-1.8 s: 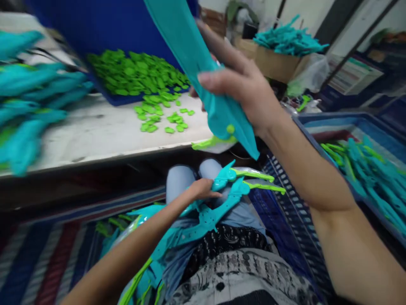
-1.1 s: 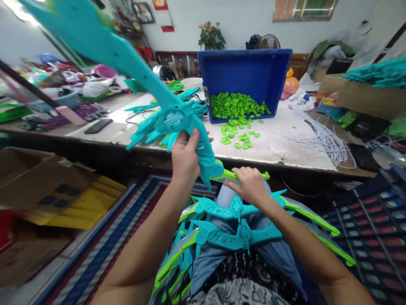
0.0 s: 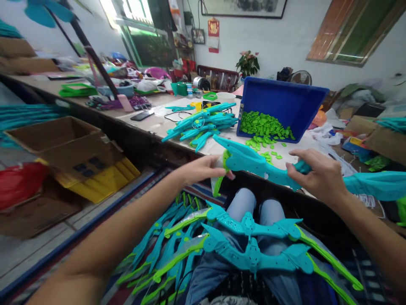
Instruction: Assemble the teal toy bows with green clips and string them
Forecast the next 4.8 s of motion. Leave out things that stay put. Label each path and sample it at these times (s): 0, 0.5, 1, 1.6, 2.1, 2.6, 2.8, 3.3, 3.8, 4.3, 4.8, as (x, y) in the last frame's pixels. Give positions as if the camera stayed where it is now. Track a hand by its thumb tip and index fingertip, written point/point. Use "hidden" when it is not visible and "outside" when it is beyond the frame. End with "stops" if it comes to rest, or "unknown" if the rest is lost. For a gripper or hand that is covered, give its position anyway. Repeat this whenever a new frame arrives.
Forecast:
teal toy bow with green limbs: (303, 169) (267, 200) (264, 202) (258, 197) (255, 207) (259, 201) (259, 202) (261, 204) (266, 204) stops
teal toy bow with green limbs: (248, 226) (248, 226) (248, 226) (248, 226) (251, 229) (251, 242) (253, 240) (250, 231) stops
small green clip: hidden hidden hidden hidden hidden hidden (270, 164) (274, 164) (283, 176) (272, 198) (268, 200)
left hand: (230, 169)/(229, 166) (219, 190)/(218, 188) (221, 194)/(225, 189) (222, 188)/(215, 190) (227, 186)/(218, 183) (259, 213)/(262, 200) (258, 211)/(262, 203) (255, 213)/(264, 207) (260, 213)/(268, 206) (264, 213)/(265, 201) (264, 214)/(267, 202)
right hand: (288, 164)/(286, 155) (261, 198)/(259, 189) (229, 199)/(231, 183) (231, 199)/(234, 183) (256, 239)/(259, 228) (266, 265)/(261, 244) (267, 249)/(264, 239) (275, 165)/(274, 161) (286, 177)/(283, 176) (273, 199)/(271, 197) (268, 205)/(267, 201)

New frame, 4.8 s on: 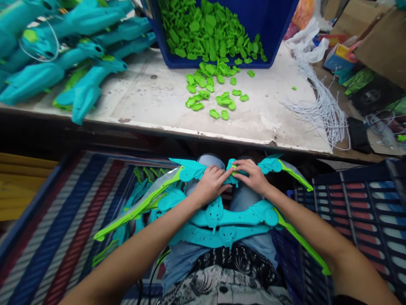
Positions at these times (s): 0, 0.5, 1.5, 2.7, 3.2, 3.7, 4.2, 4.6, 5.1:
teal toy bow with green limbs: (232, 171) (233, 173) (233, 172) (234, 171) (235, 170) (241, 174) (240, 175) (240, 173) (243, 173)
small green clip: (225, 114) (225, 114) (225, 114) (225, 114) (225, 114) (242, 132) (241, 175) (241, 179) (241, 182)
left hand: (231, 185)/(233, 170) (231, 184)/(233, 171) (228, 182)/(238, 176) (225, 180)/(239, 175) (234, 171)/(233, 167) (240, 168)/(232, 171) (239, 168)/(236, 171) (244, 176)/(237, 171) (245, 179)/(239, 175)
right hand: (234, 175)/(233, 170) (231, 168)/(226, 159) (233, 173)/(228, 162) (229, 171)/(231, 168) (224, 115)/(223, 115) (238, 132)/(238, 126) (242, 182)/(238, 176) (238, 181)/(241, 166) (236, 186)/(239, 167)

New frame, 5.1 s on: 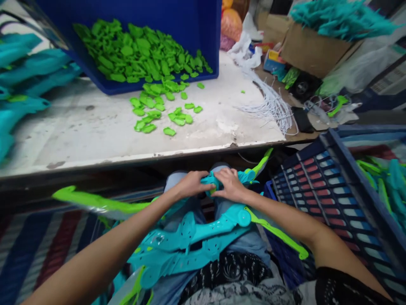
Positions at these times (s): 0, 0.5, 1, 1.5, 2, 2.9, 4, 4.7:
teal toy bow with green limbs: (212, 180) (213, 182) (198, 181) (199, 180) (202, 181) (198, 180) (196, 181) (192, 184)
white string: hidden hidden (283, 145) (287, 156) (303, 162) (300, 161) (240, 194) (204, 205)
left hand: (215, 186)/(210, 183) (216, 183)/(212, 178) (200, 192)/(207, 180) (272, 165)/(273, 170) (276, 173)/(274, 178) (273, 187)/(272, 189) (151, 184)/(144, 192) (128, 216)/(136, 219)
right hand: (209, 195)/(209, 175) (276, 126)/(273, 125) (285, 144)/(280, 144) (293, 157)/(287, 154) (280, 180)/(278, 180) (274, 183)/(274, 181) (266, 162)/(265, 161) (188, 190)/(170, 177)

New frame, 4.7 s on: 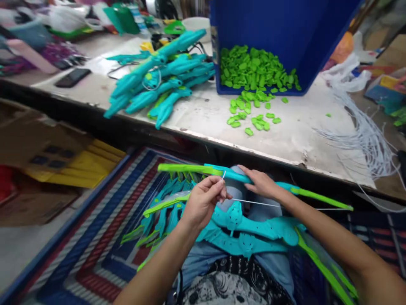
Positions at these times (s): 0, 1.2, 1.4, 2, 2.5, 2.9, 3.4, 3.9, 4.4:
teal toy bow with green limbs: (257, 182) (256, 183) (257, 183) (246, 193) (220, 201) (209, 196) (225, 199) (230, 200) (232, 202)
white string: (279, 206) (255, 189) (255, 189) (244, 190) (223, 201) (186, 133) (235, 197) (246, 200) (249, 198)
left hand: (227, 183)/(224, 187) (196, 132)/(194, 135) (195, 133)/(195, 135) (194, 140)/(190, 140) (184, 155)/(182, 156) (184, 162)/(191, 160) (167, 157)/(172, 155) (173, 157)/(173, 158) (170, 156)/(168, 159)
right hand: (244, 185)/(235, 167) (252, 185)/(242, 173) (252, 185)/(242, 173) (237, 168)/(233, 161) (182, 153)/(185, 155) (191, 109)/(191, 111) (178, 163)/(179, 165) (173, 157)/(168, 155) (171, 158)/(166, 157)

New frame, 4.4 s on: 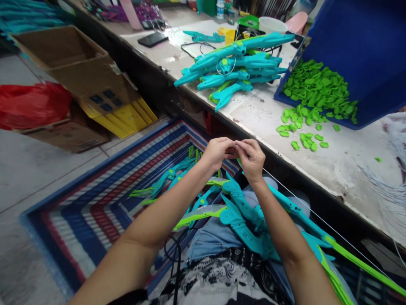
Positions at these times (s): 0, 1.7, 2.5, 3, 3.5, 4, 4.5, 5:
teal toy bow with green limbs: (292, 208) (290, 181) (178, 183) (178, 176) stops
teal toy bow with green limbs: (260, 219) (260, 219) (251, 204) (253, 204) (255, 204) (271, 193) (275, 196) (276, 195)
teal toy bow with green limbs: (265, 245) (265, 245) (265, 245) (265, 245) (265, 245) (265, 245) (266, 235) (288, 242)
small green clip: hidden (285, 190) (178, 184) (179, 177) (180, 179) (180, 179) hidden hidden
small green clip: (295, 145) (295, 145) (295, 145) (295, 145) (295, 145) (295, 145) (304, 156) (314, 168)
white string: (311, 211) (274, 154) (151, 185) (167, 185) hidden hidden hidden hidden
left hand: (237, 144)/(234, 146) (267, 183)/(275, 162) (173, 188)/(171, 182) (183, 187)/(180, 183) (187, 183)/(187, 182) (194, 160)/(195, 150) (257, 245)/(274, 225) (268, 203)/(278, 194)
right hand: (238, 146)/(233, 143) (289, 191)/(294, 171) (244, 207)/(244, 195) unknown

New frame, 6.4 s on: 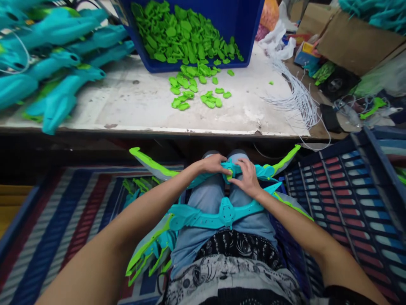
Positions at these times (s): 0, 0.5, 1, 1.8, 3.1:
teal toy bow with green limbs: (226, 213) (226, 213) (226, 213) (226, 213) (222, 202)
small green clip: (230, 173) (226, 177) (226, 173) (226, 165) (223, 163)
left hand: (233, 173)/(225, 169) (232, 175)/(225, 169) (222, 175)/(227, 167) (221, 162)/(226, 161) (228, 188)/(226, 182)
right hand: (228, 177)/(231, 164) (227, 177)/(230, 161) (231, 157)/(226, 155) (227, 168)/(222, 164) (206, 103)/(207, 101)

